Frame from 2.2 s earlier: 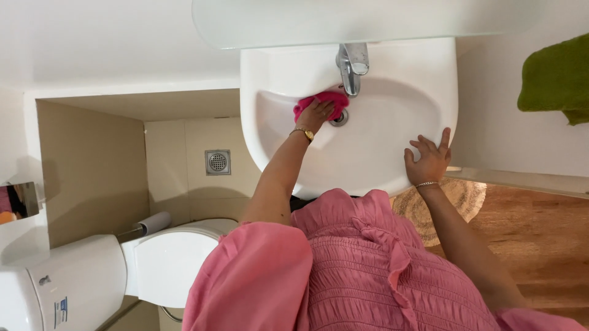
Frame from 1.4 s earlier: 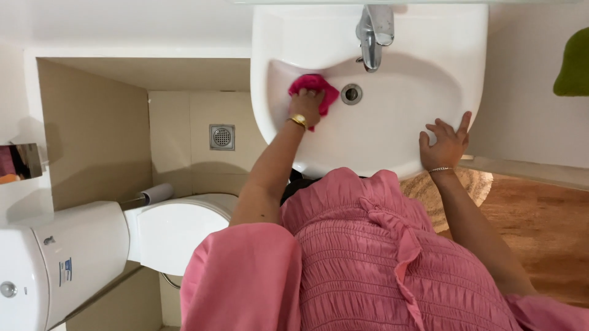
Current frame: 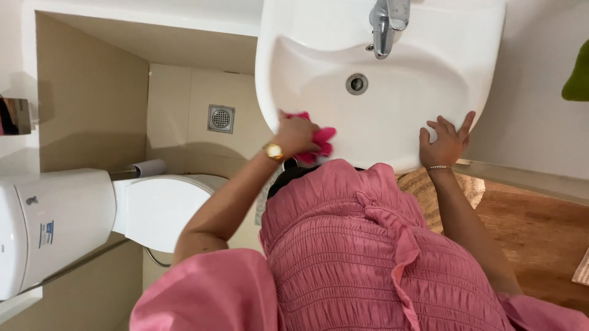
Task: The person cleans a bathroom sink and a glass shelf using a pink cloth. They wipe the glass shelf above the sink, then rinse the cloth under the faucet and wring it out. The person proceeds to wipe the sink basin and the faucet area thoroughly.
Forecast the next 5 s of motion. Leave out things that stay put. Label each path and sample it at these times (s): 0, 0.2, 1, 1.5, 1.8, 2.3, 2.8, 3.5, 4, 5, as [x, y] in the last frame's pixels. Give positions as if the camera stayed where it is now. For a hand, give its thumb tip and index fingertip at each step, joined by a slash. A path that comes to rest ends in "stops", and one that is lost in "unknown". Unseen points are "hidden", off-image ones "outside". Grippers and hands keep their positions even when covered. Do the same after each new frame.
pink cloth: [311, 140] [275, 81] [342, 128] [304, 94] [337, 103] [428, 59] [354, 53] [356, 61] [295, 35] [342, 72]
left hand: [324, 144]/[320, 127] [290, 105]/[290, 83] [293, 70]/[271, 41] [282, 65]/[262, 45] [284, 67]/[265, 45] [288, 69]/[267, 46] [290, 70]/[268, 46] [285, 61]/[264, 43] stops
right hand: [425, 131]/[428, 125] [427, 130]/[428, 125] [351, 130]/[354, 112] [295, 107]/[285, 85] [339, 108]/[330, 99] [441, 69]/[429, 69] [362, 59]/[354, 57] [367, 53]/[367, 50] [295, 38]/[302, 25] [357, 57]/[348, 41]

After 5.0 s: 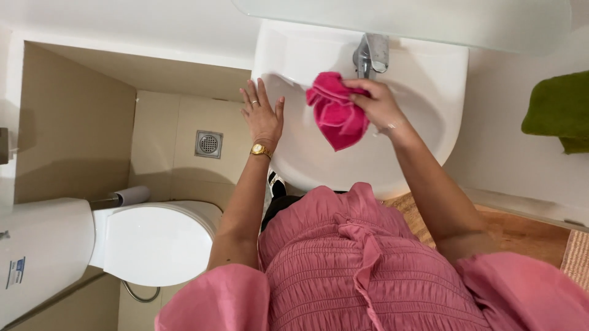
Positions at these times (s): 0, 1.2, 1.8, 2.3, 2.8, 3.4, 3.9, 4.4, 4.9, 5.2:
pink cloth: [337, 109] [362, 96] [361, 93] [362, 89] [376, 119] [439, 84] [409, 68] [449, 118] [413, 174] [420, 136]
left hand: [281, 96]/[258, 79] [284, 97]/[262, 79] [283, 97]/[261, 79] [285, 99]/[266, 81] [390, 86]/[389, 50] [381, 85]/[388, 55] [380, 86]/[389, 54] [378, 89]/[390, 54] [354, 124]/[357, 88] [322, 159]/[315, 132]
right hand: [350, 95]/[342, 81] [364, 93]/[362, 86] [362, 75]/[369, 73] [360, 74]/[359, 68] [380, 92]/[381, 79] [436, 90]/[436, 74] [398, 83]/[398, 62] [454, 112]/[474, 101] [399, 177]/[398, 169] [409, 147]/[407, 138]

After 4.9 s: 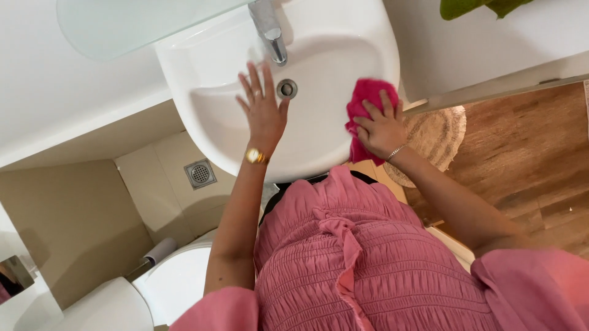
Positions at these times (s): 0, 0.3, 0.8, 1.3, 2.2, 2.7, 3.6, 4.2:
pink cloth: [370, 115] [365, 73] [300, 135] [356, 84] [344, 138] [320, 121] [314, 9] [296, 103]
left hand: [285, 99]/[265, 66] [277, 146]/[258, 125] [277, 143]/[257, 126] [277, 144]/[259, 127] [272, 146]/[262, 128] [257, 145]/[249, 126] [267, 137]/[248, 125] [290, 104]/[283, 94]
right hand: [357, 125]/[355, 117] [360, 88]/[355, 80] [294, 153]/[291, 141] [357, 100]/[350, 94] [333, 131]/[340, 127] [323, 113]/[316, 102] [315, 44]/[305, 9] [284, 51]/[282, 27]

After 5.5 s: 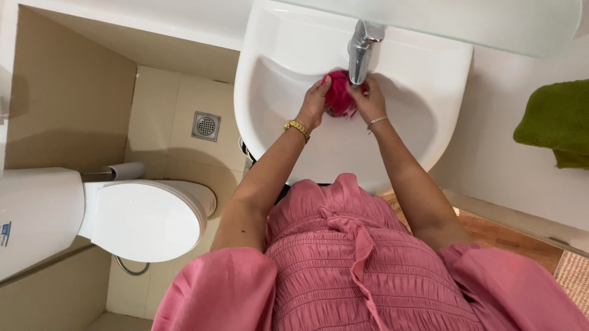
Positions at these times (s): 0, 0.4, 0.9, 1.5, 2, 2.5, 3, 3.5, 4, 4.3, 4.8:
pink cloth: [340, 93] [337, 93] [354, 98] [352, 93] [340, 97] [340, 96] [352, 100] [354, 98] [338, 99] [339, 101] [350, 97]
left hand: [331, 73]/[335, 77] [303, 71]/[307, 74] [343, 124]/[331, 86] [361, 108]/[343, 80] [348, 83]/[339, 85] [343, 82]/[331, 85] [352, 107]/[338, 87] [348, 107]/[341, 84] [351, 101]/[322, 81] [341, 81]/[333, 93] [340, 78]/[337, 86]
right hand: [348, 84]/[357, 78] [366, 90]/[371, 87] [380, 88]/[370, 89] [372, 74]/[347, 82] [357, 83]/[349, 84] [362, 85]/[360, 85] [364, 93]/[369, 90] [379, 96]/[378, 93] [350, 81]/[345, 88] [352, 81]/[348, 85] [362, 84]/[368, 74]

